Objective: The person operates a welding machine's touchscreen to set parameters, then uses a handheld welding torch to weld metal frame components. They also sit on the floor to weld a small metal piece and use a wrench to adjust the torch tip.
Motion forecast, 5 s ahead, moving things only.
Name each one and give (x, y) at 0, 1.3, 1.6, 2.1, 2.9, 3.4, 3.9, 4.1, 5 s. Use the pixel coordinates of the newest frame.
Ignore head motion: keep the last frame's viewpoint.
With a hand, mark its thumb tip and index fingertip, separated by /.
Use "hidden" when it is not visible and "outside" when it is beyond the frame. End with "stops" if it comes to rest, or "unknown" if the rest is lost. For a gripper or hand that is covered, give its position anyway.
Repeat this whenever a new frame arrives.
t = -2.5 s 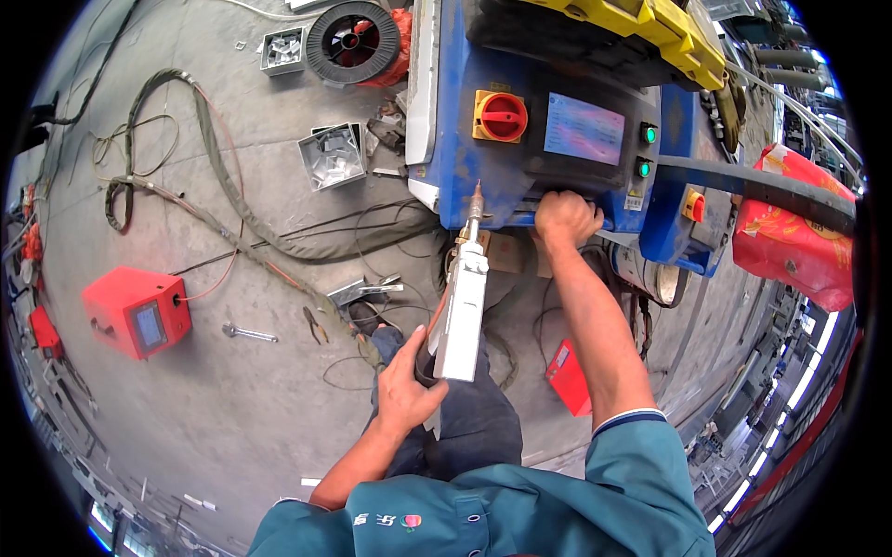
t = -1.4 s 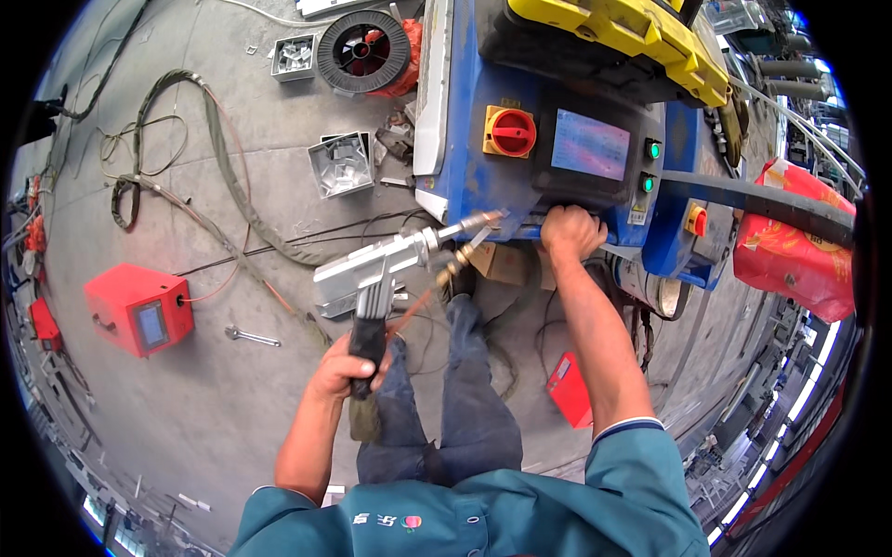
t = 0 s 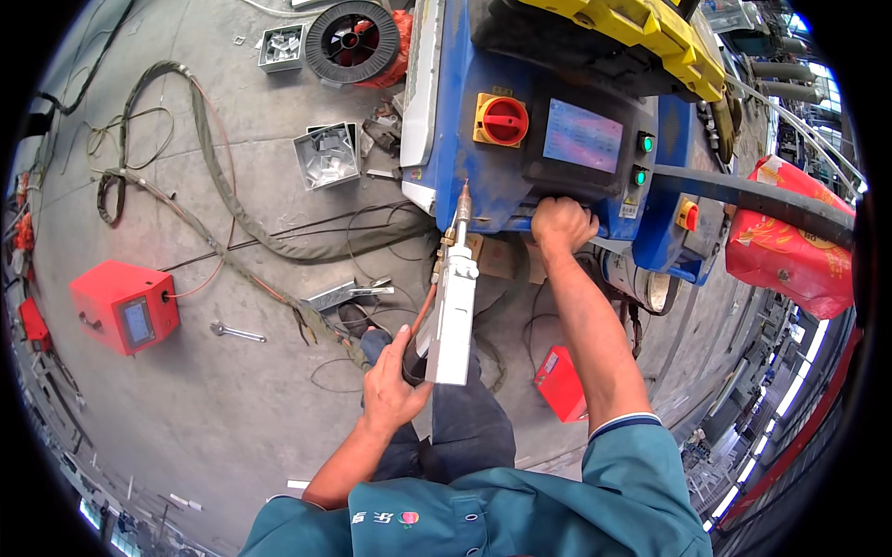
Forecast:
silver handheld welding torch with black grip: (452, 312) (68, 359) hidden hidden hidden hidden hidden hidden hidden
left hand: (432, 370)/(405, 325) (128, 436)/(116, 420) (34, 264)/(34, 246) unknown
right hand: (552, 198)/(552, 210) (544, 195)/(547, 205) (557, 215)/(569, 217) unknown

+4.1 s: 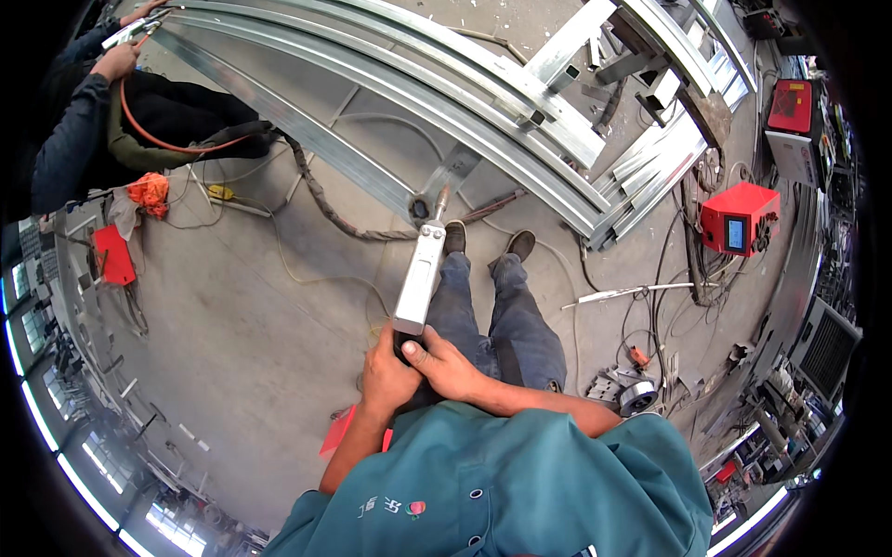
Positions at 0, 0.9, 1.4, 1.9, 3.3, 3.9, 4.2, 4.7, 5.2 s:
silver handheld welding torch with black grip: (420, 278) (433, 290) (447, 297) (442, 289) (410, 284) (384, 252) (390, 254) (401, 253) (405, 247)
left hand: (423, 348)/(403, 325) (421, 355)/(403, 323) (408, 355)/(398, 322) (402, 353)/(392, 318) (407, 350)/(386, 330) (377, 335)/(349, 290) (378, 338)/(356, 290) (371, 336)/(358, 285) (372, 326)/(360, 275)
right hand: (406, 345)/(404, 330) (410, 352)/(406, 343) (400, 349)/(399, 333) (394, 348)/(391, 326) (386, 351)/(401, 335) (402, 354)/(404, 335) (400, 358)/(402, 337) stops

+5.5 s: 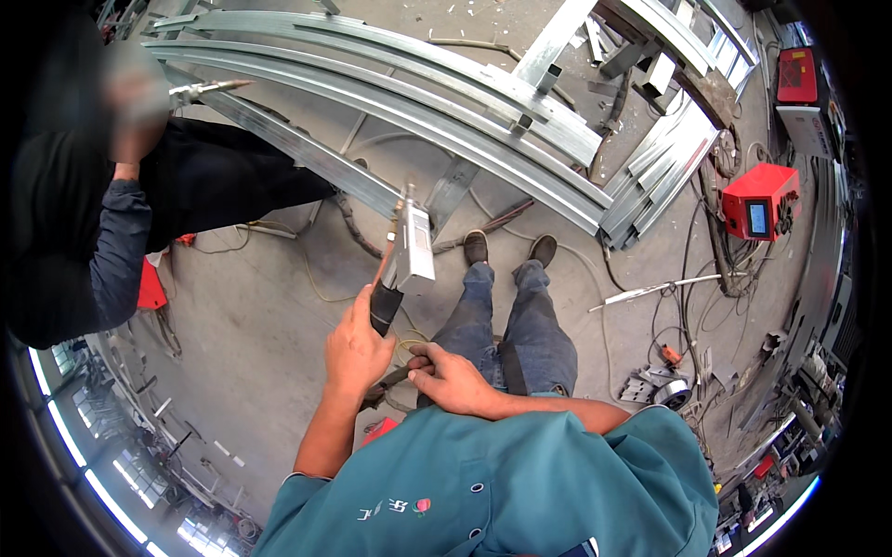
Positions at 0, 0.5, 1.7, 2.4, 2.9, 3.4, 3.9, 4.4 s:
silver handheld welding torch with black grip: (408, 252) (411, 293) (415, 293) (409, 278) (415, 296) (419, 294) (410, 275) (401, 268)
left hand: (387, 333)/(371, 288) (412, 366)/(391, 333) (418, 364)/(397, 339) (404, 356)/(383, 318) (420, 369)/(401, 346) (423, 367)/(402, 344) (409, 348)/(383, 311) (400, 349)/(375, 308)

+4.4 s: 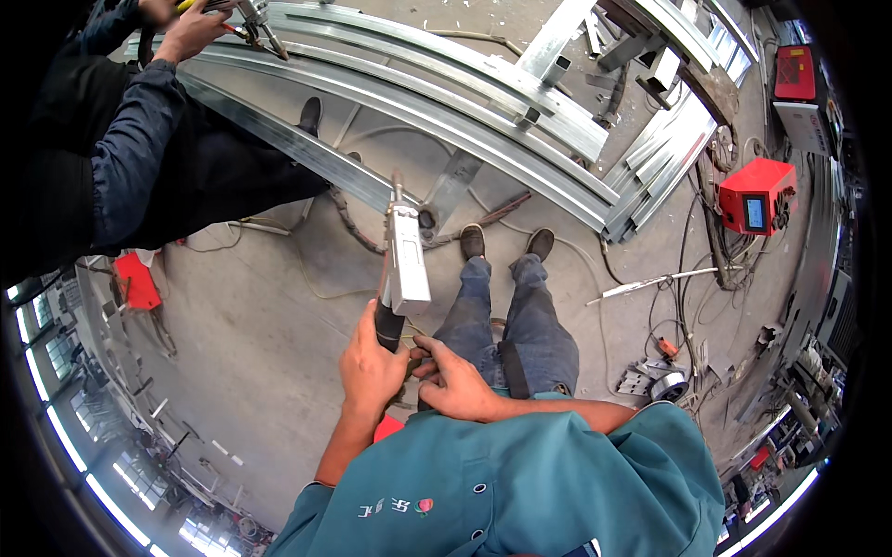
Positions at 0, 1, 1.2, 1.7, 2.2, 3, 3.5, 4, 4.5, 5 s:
silver handheld welding torch with black grip: (403, 262) (379, 283) (386, 283) (415, 285) (413, 285) (400, 278) (424, 272) (400, 255) (415, 255) (394, 278)
left hand: (403, 346)/(376, 303) (400, 376)/(388, 351) (410, 366)/(396, 341) (425, 357)/(401, 336) (426, 356)/(401, 330) (421, 351)/(397, 326) (400, 345)/(376, 308) (390, 340)/(370, 296) (394, 338)/(372, 290) (419, 354)/(396, 329)
right hand: (426, 386)/(420, 338) (419, 367)/(424, 316) (402, 363)/(405, 308) (401, 353)/(406, 318) (400, 352)/(410, 309) (399, 352)/(409, 311) (410, 349)/(415, 323) (411, 352)/(416, 323) stops

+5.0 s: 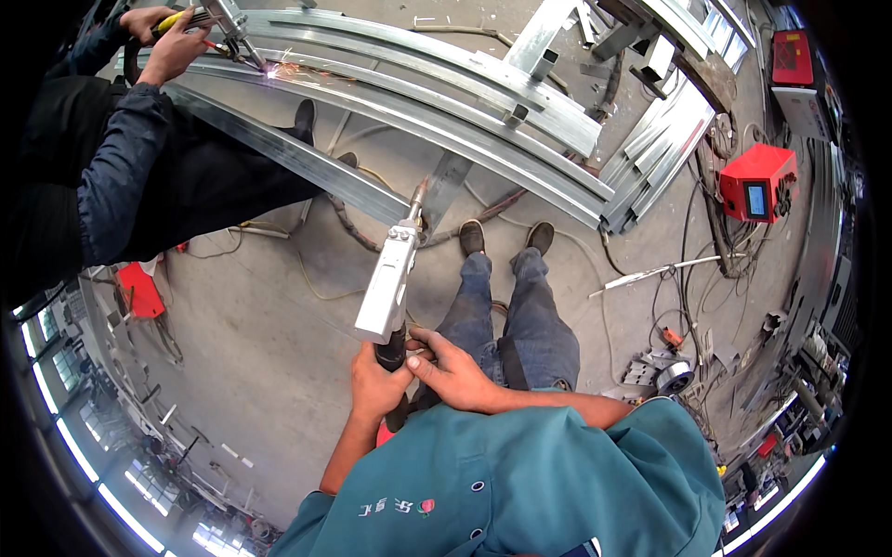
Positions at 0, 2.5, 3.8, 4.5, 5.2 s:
silver handheld welding torch with black grip: (389, 283) (718, 314) (682, 435) (578, 550) outside
left hand: (416, 358)/(393, 333) (628, 389)/(636, 337) (591, 371)/(595, 351) (655, 452)/(657, 446) (612, 498)/(614, 492)
right hand: (412, 361)/(416, 332) (701, 333)/(698, 309) (710, 479)/(710, 472) (612, 555)/(607, 552) outside

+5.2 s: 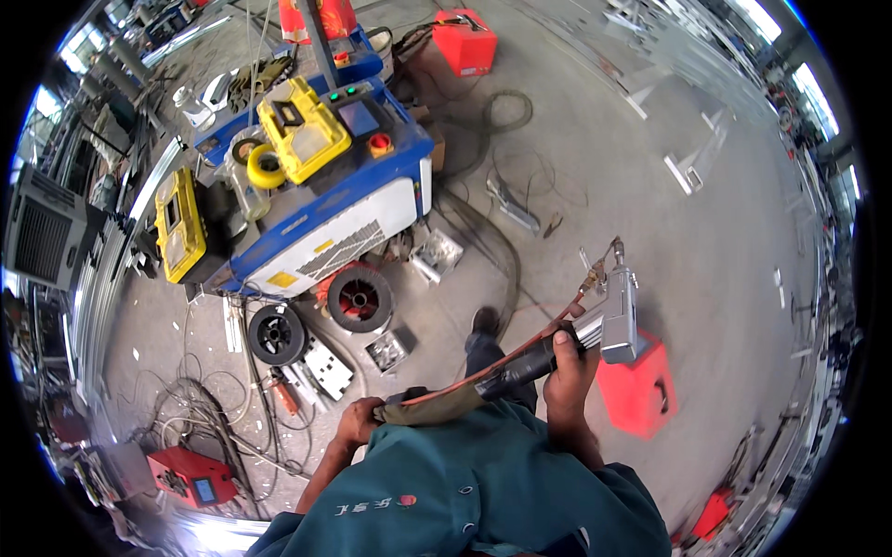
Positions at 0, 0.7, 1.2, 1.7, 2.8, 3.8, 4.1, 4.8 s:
silver handheld welding torch with black grip: (609, 317) (482, 95) (452, 138) (462, 130) (460, 135) (459, 135) (459, 135) (456, 168)
left hand: (392, 425)/(385, 410) (505, 164)/(449, 129) (508, 149)/(475, 164) (503, 121)/(492, 152) (489, 123)/(487, 152) (490, 123)/(485, 152) (489, 122)/(484, 152) (498, 138)/(493, 162)
right hand: (564, 335)/(572, 306) (473, 133)/(467, 111) (475, 157)/(472, 159) (485, 133)/(482, 140) (481, 137)/(472, 141) (482, 137)/(468, 143) (481, 137)/(471, 143) (480, 149)/(454, 160)

